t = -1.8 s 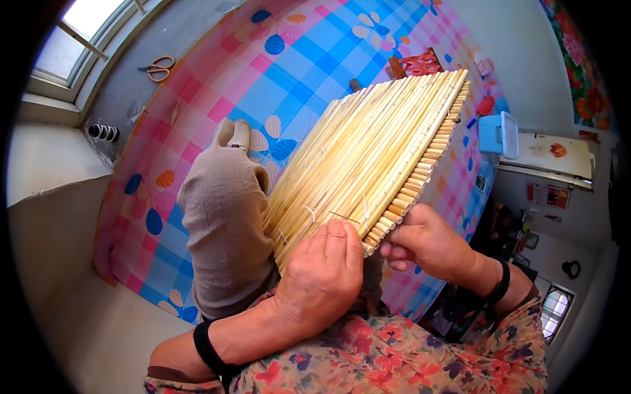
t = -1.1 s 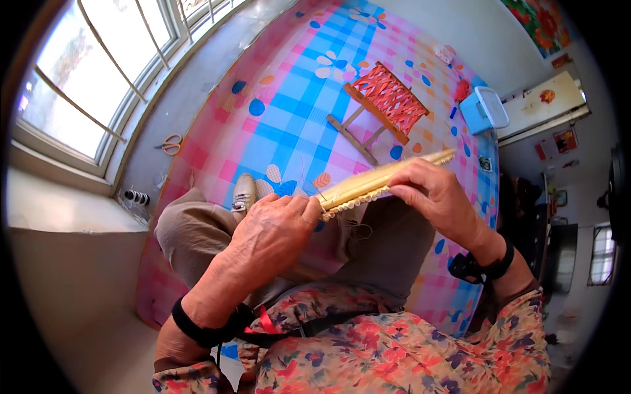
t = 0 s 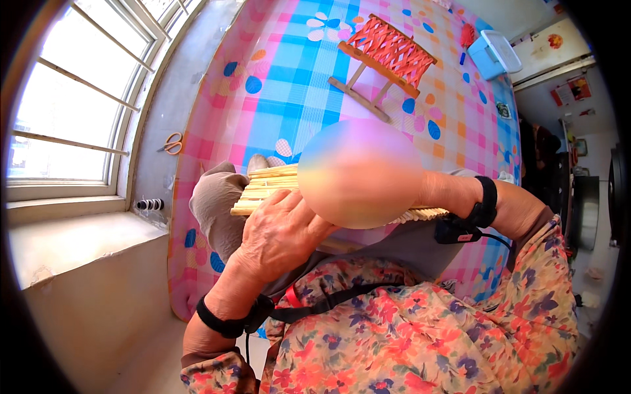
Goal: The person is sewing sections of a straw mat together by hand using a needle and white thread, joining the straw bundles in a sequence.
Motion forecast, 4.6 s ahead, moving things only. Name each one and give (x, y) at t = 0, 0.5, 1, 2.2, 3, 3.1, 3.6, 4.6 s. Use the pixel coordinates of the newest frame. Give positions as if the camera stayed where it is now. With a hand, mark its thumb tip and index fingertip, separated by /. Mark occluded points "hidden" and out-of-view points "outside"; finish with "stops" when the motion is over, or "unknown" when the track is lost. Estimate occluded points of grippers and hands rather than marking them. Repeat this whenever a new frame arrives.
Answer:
straw mat: (320, 195) (344, 201) (340, 200) (330, 197) (328, 192) (328, 192) (329, 193) (344, 194)
needle with white thread: (334, 137) (340, 80) (443, 72) (329, 186) (333, 172) (338, 163) (338, 145) (346, 108)
left hand: (327, 226)/(328, 204) (328, 243)/(331, 221) (324, 233)/(323, 214) (330, 218)/(335, 218) (329, 254)/(326, 253) (322, 248)/(321, 246) (322, 229)/(332, 232) (319, 215)/(323, 187)
right hand: (328, 202)/(334, 192) (353, 41)/(347, 64) outside (338, 166)/(340, 168) (338, 148)/(342, 148) (341, 131)/(346, 133) (346, 104)/(343, 116) (353, 37)/(347, 41)

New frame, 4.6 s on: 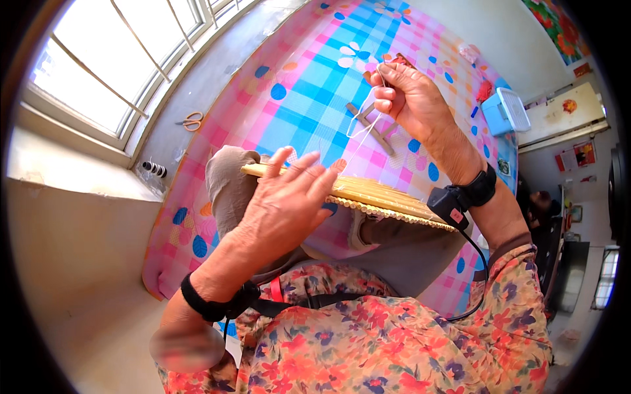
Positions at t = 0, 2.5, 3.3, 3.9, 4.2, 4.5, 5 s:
straw mat: (350, 193) (325, 204) (318, 210) (315, 214) (313, 214) stops
needle with white thread: (367, 120) (331, 224) (324, 228) (319, 236) (316, 237) stops
left hand: (322, 209)/(333, 181) (292, 243)/(296, 234) (287, 249)/(291, 240) (282, 254)/(289, 244) (283, 255)/(288, 245) (283, 256)/(289, 244) (289, 262)/(287, 247)
right hand: (386, 61)/(380, 64) (354, 240)/(337, 234) (347, 245)/(325, 238) (342, 244)/(325, 244) (340, 243)/(324, 245) (340, 246)/(324, 246) (352, 249)/(340, 246)

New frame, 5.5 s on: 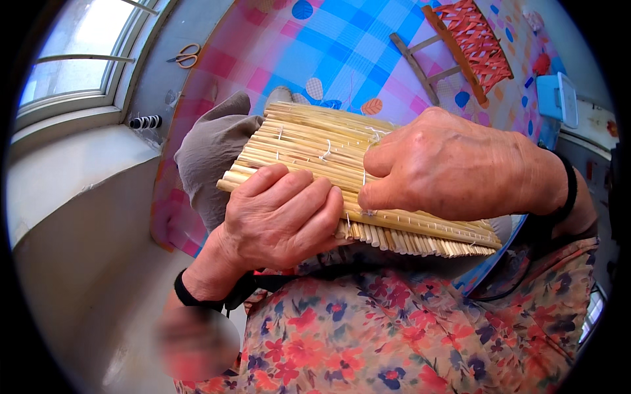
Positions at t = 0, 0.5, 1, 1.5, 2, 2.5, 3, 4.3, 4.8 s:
straw mat: (350, 169) (357, 164) (353, 165) (345, 171) (426, 123) (463, 181) (442, 164) (323, 208) (310, 194)
needle with white thread: (365, 192) (367, 186) (364, 193) (362, 180) hidden hidden hidden (292, 146) (394, 124)
left hand: (346, 230)/(335, 194) (356, 231)/(334, 195) (353, 235)/(330, 206) (356, 224)/(336, 191) (478, 74)/(449, 40) (551, 80)/(526, 53) (517, 89)/(494, 56) (274, 204)/(275, 161) (258, 218)/(253, 165)
right hand: (399, 197)/(391, 192) (420, 181)/(414, 178) (417, 197)/(413, 188) (405, 193)/(392, 186) (504, 169)/(504, 122) (539, 229)/(538, 172) (528, 206)/(527, 155) (305, 179)/(308, 164) (431, 126)/(433, 120)

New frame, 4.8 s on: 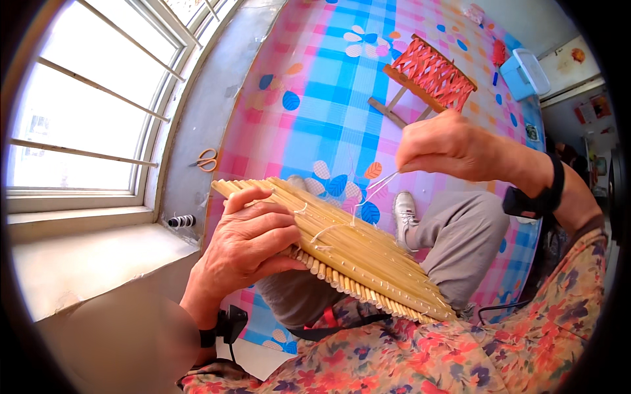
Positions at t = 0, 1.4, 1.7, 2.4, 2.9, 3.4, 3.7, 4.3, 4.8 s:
straw mat: (340, 246) (309, 250) (308, 250) (304, 250) (303, 251) (302, 251) (300, 253) (295, 257) (301, 259)
needle with white thread: (380, 185) (295, 266) (295, 266) (291, 272) (290, 272) (289, 271) (289, 272) (297, 272) (324, 195)
left hand: (308, 271)/(298, 235) (281, 302)/(261, 272) stops
right hand: (402, 177)/(404, 173) (321, 274)/(301, 277) (321, 276)/(301, 278) (317, 270)/(299, 275) (316, 269)/(300, 274) (316, 266)/(291, 274) (314, 268)/(299, 273) (324, 254)/(306, 260) (340, 197)/(323, 201)

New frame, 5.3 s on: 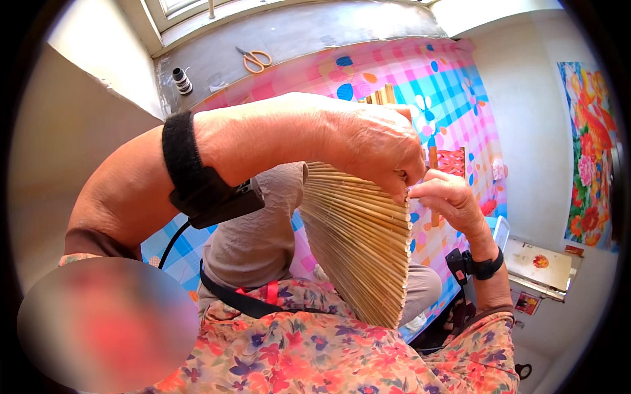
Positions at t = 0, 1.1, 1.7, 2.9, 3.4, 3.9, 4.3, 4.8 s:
straw mat: (360, 227) (362, 231) (365, 221) (373, 232) (388, 243) (465, 253) (483, 287) (479, 216)
needle with white thread: (409, 192) hidden hidden hidden hidden hidden hidden (528, 301)
left hand: (396, 202)/(395, 191) (388, 206)/(393, 196) (425, 202)/(403, 186) (380, 199)/(387, 194) (407, 210)/(407, 205) (503, 216)/(498, 201) (546, 222)/(529, 196) (509, 151)/(484, 126)
right hand: (418, 201)/(408, 191) (413, 208)/(406, 198) (416, 205)/(412, 190) (408, 203)/(402, 186) (459, 231)/(463, 219) (490, 260)/(502, 258) (534, 252)/(545, 252) (551, 307)/(544, 304)

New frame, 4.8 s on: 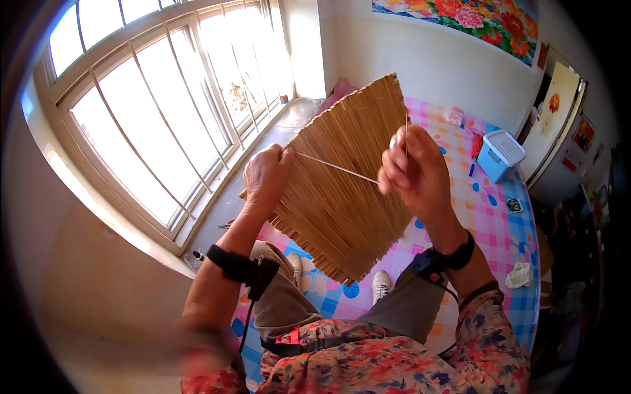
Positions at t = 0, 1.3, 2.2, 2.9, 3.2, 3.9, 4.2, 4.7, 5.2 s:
straw mat: (340, 182) (370, 213) (345, 187) (370, 226) (373, 234) (360, 233) (354, 227) (320, 235) (313, 231)
needle with white thread: (355, 174) hidden (380, 232) (418, 245) (418, 251) (364, 243) (340, 239) (380, 258) (378, 264)
left hand: (286, 152)/(278, 158) (338, 263)/(334, 244) (294, 226)/(287, 214) (293, 252)/(291, 242) (312, 244)/(308, 239) (312, 250)/(311, 241) (310, 249)/(307, 241) (284, 237)/(274, 236) (272, 226)/(263, 229)
right hand: (408, 136)/(400, 147) (349, 274)/(345, 259) (296, 214)/(295, 230) (334, 239)/(329, 256) (346, 226)/(338, 243) (334, 237)/(336, 255) (358, 240)/(351, 246) (449, 269)/(447, 272) (493, 286)/(491, 288)

